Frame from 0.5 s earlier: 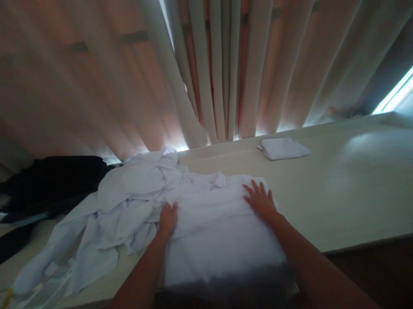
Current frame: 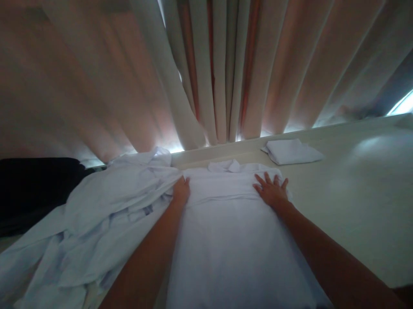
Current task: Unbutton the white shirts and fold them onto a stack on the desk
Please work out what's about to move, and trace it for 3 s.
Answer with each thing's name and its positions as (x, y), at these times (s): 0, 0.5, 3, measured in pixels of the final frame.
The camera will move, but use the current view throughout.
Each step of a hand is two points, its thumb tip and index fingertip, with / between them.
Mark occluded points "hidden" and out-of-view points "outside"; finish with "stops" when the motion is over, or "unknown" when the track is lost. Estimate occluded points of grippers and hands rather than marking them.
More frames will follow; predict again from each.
white shirt: (234, 230) (238, 231) outside
right hand: (255, 185)/(256, 175) (264, 190)/(261, 178) outside

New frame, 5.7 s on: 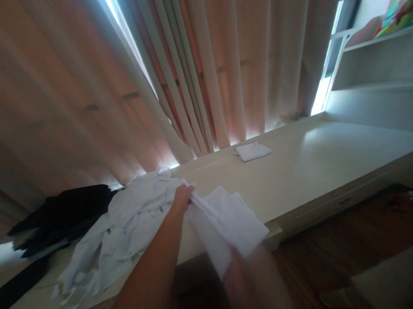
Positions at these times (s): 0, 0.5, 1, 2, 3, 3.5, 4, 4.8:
white shirt: (223, 225) (239, 222) (235, 224) (234, 225) (233, 232) (231, 234) (223, 211) (222, 216)
left hand: (192, 189)/(189, 188) (238, 183)/(234, 181) (216, 200)/(220, 195) (207, 205)/(211, 198) (213, 255)/(222, 242) (214, 250)/(222, 242) (205, 215)/(204, 215) (214, 217)/(209, 205)
right hand: (212, 267)/(211, 253) (241, 243)/(238, 235) unknown

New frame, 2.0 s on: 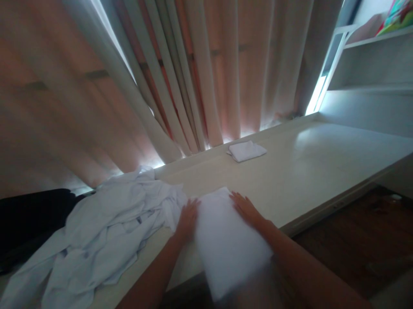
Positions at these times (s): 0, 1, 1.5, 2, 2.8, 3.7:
white shirt: (227, 240) (226, 254) (222, 259) (212, 226) (211, 229) (237, 235)
left hand: (195, 215)/(201, 206) (200, 281)/(212, 265) (203, 275)/(212, 263) (192, 231)/(192, 229) (204, 230)/(198, 215) (222, 235)/(215, 221)
right hand: (237, 208)/(230, 199) (261, 265)/(244, 258) (253, 276)/(241, 271) (223, 202)/(223, 210) (220, 229)/(222, 213) unknown

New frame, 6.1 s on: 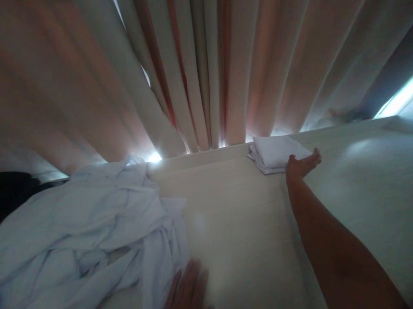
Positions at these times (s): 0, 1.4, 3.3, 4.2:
white shirt: (106, 232) (175, 242) outside outside
left hand: (196, 295)/(201, 272) outside unknown

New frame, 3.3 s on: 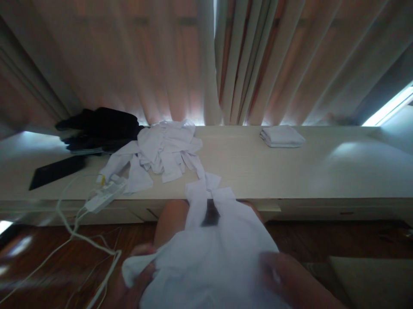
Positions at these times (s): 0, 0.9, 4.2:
white shirt: (210, 257) (245, 181) (214, 211)
left hand: (152, 259)/(149, 255) (194, 164)/(197, 170) (193, 182)/(192, 180)
right hand: (262, 279)/(271, 286) (295, 6)/(302, 23) (237, 176)/(239, 175)

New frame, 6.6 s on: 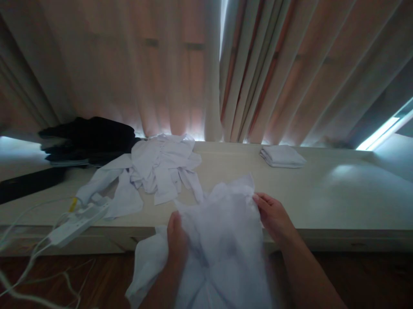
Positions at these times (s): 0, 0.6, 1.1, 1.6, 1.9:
white shirt: (216, 245) (211, 263) (208, 268) (208, 274) (206, 276)
right hand: (254, 196)/(249, 197) (225, 229)/(225, 228) (223, 231)/(220, 227) (220, 233)/(217, 228) (218, 232)/(213, 226)

